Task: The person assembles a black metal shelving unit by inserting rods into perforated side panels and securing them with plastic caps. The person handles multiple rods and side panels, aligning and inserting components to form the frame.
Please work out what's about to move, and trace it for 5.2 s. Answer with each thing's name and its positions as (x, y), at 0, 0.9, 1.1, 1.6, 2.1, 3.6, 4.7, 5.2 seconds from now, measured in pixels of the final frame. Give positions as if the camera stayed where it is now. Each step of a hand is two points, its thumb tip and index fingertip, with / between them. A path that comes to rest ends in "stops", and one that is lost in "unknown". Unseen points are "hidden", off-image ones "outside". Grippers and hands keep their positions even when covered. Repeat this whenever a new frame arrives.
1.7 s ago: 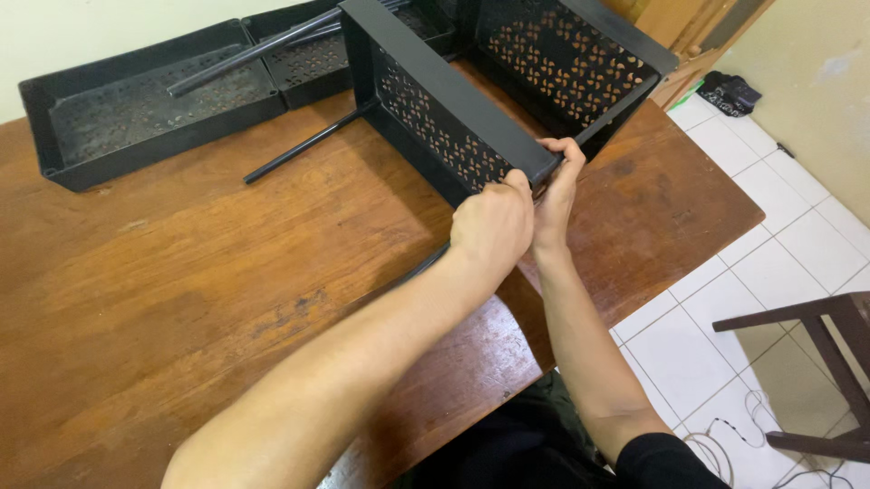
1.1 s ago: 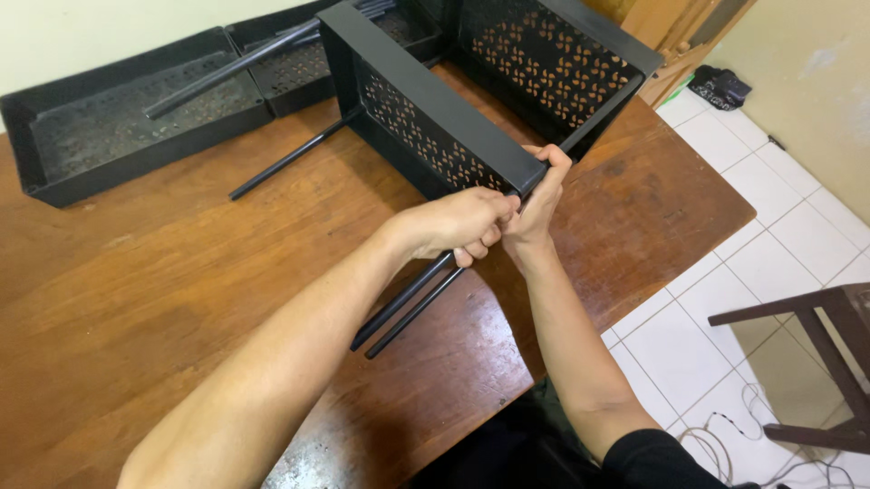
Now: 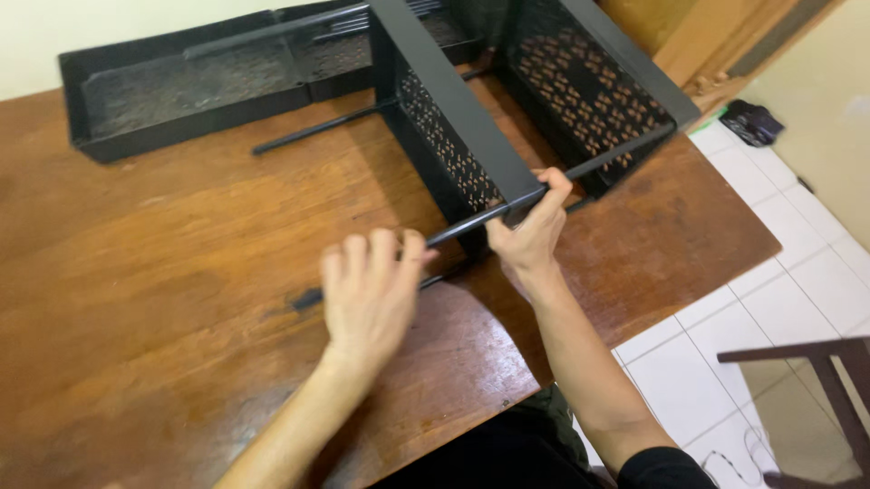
black shelving unit with perforated trays: (476, 115) (451, 156) (451, 155) (452, 148) (439, 128) (395, 95) (399, 111) (343, 152)
black metal rod: (405, 253) (279, 262) (284, 264) (283, 264) (275, 249) (272, 255) (265, 247) (91, 283)
left hand: (430, 252)/(408, 228) (263, 203)/(311, 248) (264, 210)/(310, 251) (251, 219)/(299, 261) (169, 252)/(110, 257) (371, 236)/(348, 243) (273, 269)/(229, 279) (31, 297)/(110, 267)
right hand: (490, 199)/(542, 172) (401, 229)/(456, 199) (402, 234)/(456, 203) (408, 238)/(454, 208) (443, 259)/(469, 189) (406, 238)/(376, 205) (392, 245)/(370, 213) (265, 286)/(232, 244)

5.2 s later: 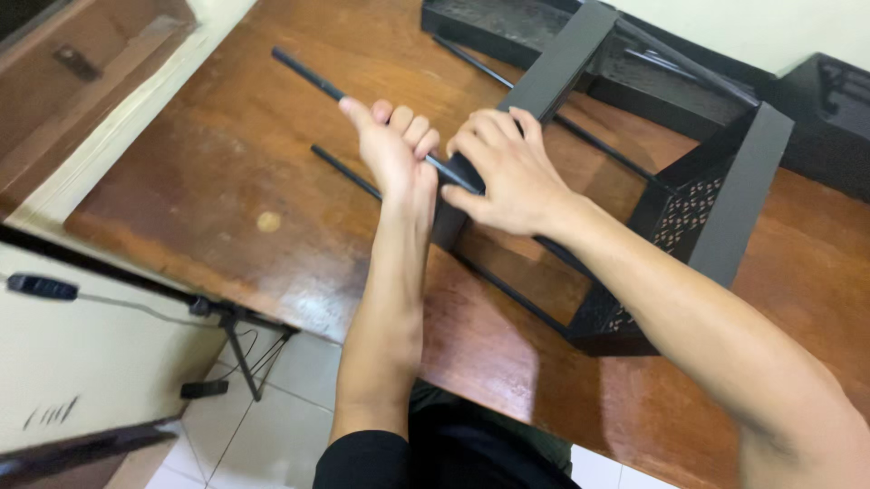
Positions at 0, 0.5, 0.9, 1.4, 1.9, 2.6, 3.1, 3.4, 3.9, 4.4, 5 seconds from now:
black shelving unit with perforated trays: (578, 156) (577, 154) (576, 149) (549, 153) (495, 143) (494, 132) (515, 129) (525, 137) (586, 177) (617, 195) (461, 166)
black metal rod: (370, 115) (369, 111) (363, 117) (371, 138) (353, 198) (340, 213) (339, 214) (351, 209) (456, 298) (533, 352) (633, 336)
left hand: (340, 99)/(384, 115) (329, 91)/(377, 104) (322, 100)/(367, 118) (429, 180)/(418, 138) (457, 235)/(438, 236) (445, 245)/(425, 234) (442, 254)/(414, 244) (447, 250)/(411, 229) (409, 214)/(386, 187) (629, 262)/(655, 201) (563, 208)/(528, 159)
right hand: (450, 197)/(457, 156) (445, 190)/(449, 141) (442, 196)/(446, 148) (467, 204)/(469, 160) (459, 252)/(451, 210) (455, 259)/(441, 218) (462, 260)/(449, 222) (469, 260)/(460, 222) (598, 314)/(567, 281) (685, 332)/(640, 310) (655, 238)/(614, 224)

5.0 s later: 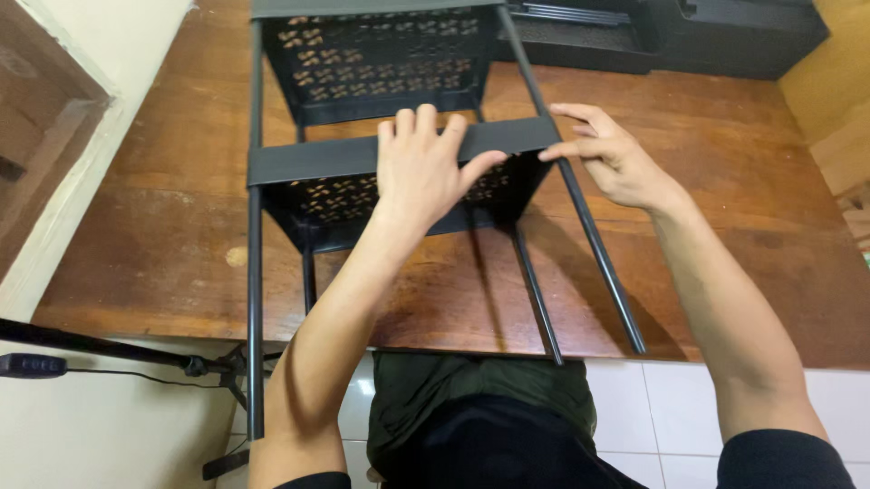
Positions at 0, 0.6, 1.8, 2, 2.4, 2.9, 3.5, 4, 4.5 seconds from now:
black shelving unit with perforated trays: (397, 149) (267, 107) (259, 97) (272, 101) (263, 100) (265, 95) (264, 98) (258, 95) (256, 92)
black metal rod: (600, 249) (486, 105) (477, 103) (488, 113) (475, 111) (487, 114) (484, 101) (483, 109) (478, 110)
left hand: (501, 156)/(455, 122) (430, 57)/outside (421, 60)/outside (419, 65)/outside (409, 48)/outside (415, 48)/outside stops
right hand: (590, 160)/(551, 158) (462, 65)/(442, 76) (450, 59)/(436, 76) (439, 47)/(436, 58) (427, 54)/(430, 48) (430, 54)/(434, 70) (450, 46)/(442, 57) (429, 46)/(425, 69) (432, 57)/(433, 72)

